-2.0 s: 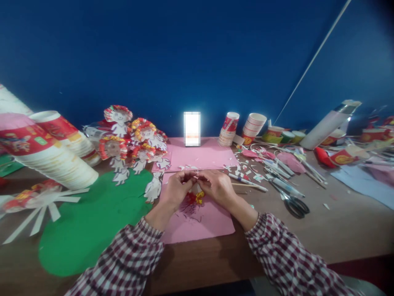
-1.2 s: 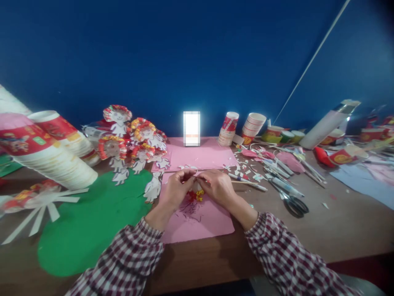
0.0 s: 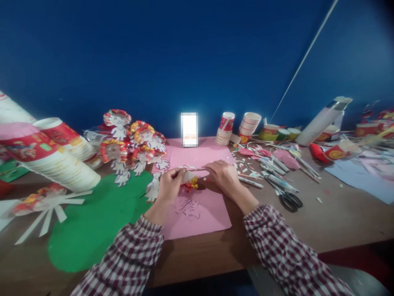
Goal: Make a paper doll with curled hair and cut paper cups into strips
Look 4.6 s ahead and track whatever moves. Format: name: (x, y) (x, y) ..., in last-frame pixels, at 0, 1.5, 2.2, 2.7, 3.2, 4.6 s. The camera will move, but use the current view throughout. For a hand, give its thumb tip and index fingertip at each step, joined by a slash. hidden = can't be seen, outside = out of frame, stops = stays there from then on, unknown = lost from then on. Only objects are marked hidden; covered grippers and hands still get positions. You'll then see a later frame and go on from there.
paper cup doll head with red and yellow curls: (190, 179) (178, 178) (195, 173) (197, 174) (194, 174) (198, 173)
left hand: (187, 171)/(188, 170) (178, 164)/(180, 169) (189, 170)/(189, 166) (193, 173)/(191, 169) (198, 177)/(188, 167) (190, 172)/(188, 167)
right hand: (207, 170)/(204, 169) (213, 159)/(207, 163) (199, 173)/(201, 168) (196, 175)/(197, 170) (196, 179)/(200, 172) (196, 174)/(200, 170)

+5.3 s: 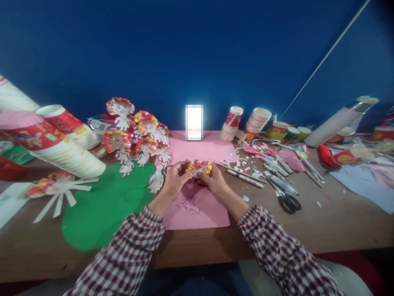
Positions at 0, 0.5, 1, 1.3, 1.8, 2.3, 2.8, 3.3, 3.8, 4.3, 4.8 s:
right hand: (197, 172)/(202, 167) (196, 173)/(200, 169) (195, 176)/(199, 171) (194, 177)/(197, 169) (194, 178)/(196, 168) (194, 177)/(196, 169) (193, 178)/(196, 171) (194, 176)/(197, 169) (194, 177)/(197, 170) (193, 178)/(196, 171) (194, 179)/(194, 172)

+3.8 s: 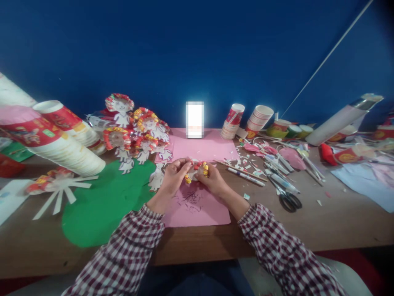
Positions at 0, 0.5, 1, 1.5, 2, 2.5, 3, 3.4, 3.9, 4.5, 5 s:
left hand: (192, 163)/(192, 160) (191, 164)/(192, 163) (197, 170)/(193, 159) (194, 166)/(194, 163) (197, 170)/(196, 164) (195, 167)/(196, 164) (192, 164)/(193, 166) (195, 166)/(194, 164) (196, 168)/(194, 161) (194, 166)/(194, 161) (194, 163)/(194, 160)
right hand: (195, 175)/(197, 168) (194, 176)/(197, 169) (194, 177)/(194, 169) (194, 179)/(193, 169) (197, 173)/(198, 165) (197, 173)/(198, 166) (195, 175)/(196, 167) (196, 175)/(197, 166) (195, 177)/(196, 163) (195, 176)/(195, 164) (196, 176)/(195, 160)

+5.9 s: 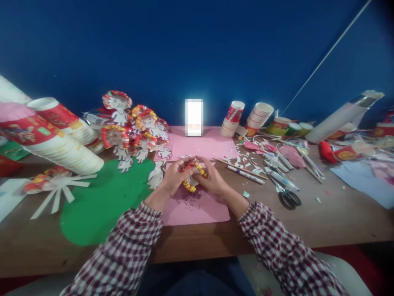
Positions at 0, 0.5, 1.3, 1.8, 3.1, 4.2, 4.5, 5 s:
paper cup doll head with red and yellow curls: (193, 175) (193, 173) (192, 176) (192, 177) (197, 168) (195, 172) stops
right hand: (194, 175)/(195, 158) (197, 170)/(200, 163) (197, 173)/(197, 163) (197, 172)/(199, 162) (201, 164)/(203, 160) (199, 167)/(199, 164) (199, 167)/(200, 163) (201, 166)/(205, 160)

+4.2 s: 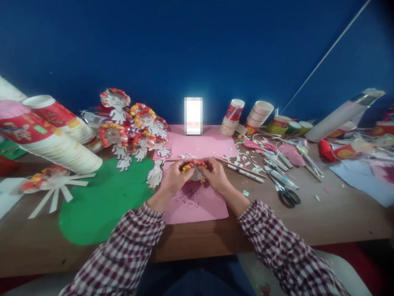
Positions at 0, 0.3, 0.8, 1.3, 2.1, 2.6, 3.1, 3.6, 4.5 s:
left hand: (194, 169)/(194, 163) (195, 170)/(195, 163) (198, 170)/(197, 165) (196, 167)/(195, 163) (193, 165)/(191, 159) (194, 166)/(193, 160) (189, 158)/(192, 157) (190, 160)/(191, 159) (194, 165)/(189, 156)
right hand: (198, 166)/(199, 163) (199, 166)/(199, 162) (200, 165)/(204, 159) (198, 167)/(201, 158) (198, 167)/(201, 158) (196, 168)/(198, 158) (200, 164)/(204, 157) (202, 163)/(205, 157) (199, 165)/(202, 158)

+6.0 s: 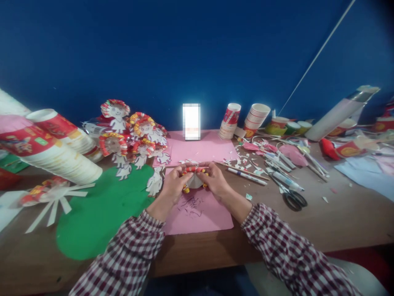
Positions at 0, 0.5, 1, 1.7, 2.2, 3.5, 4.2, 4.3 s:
paper cup doll head with red and yellow curls: (195, 178) (194, 178) (193, 176) (192, 175) (191, 175) (193, 171) (195, 168) (195, 168)

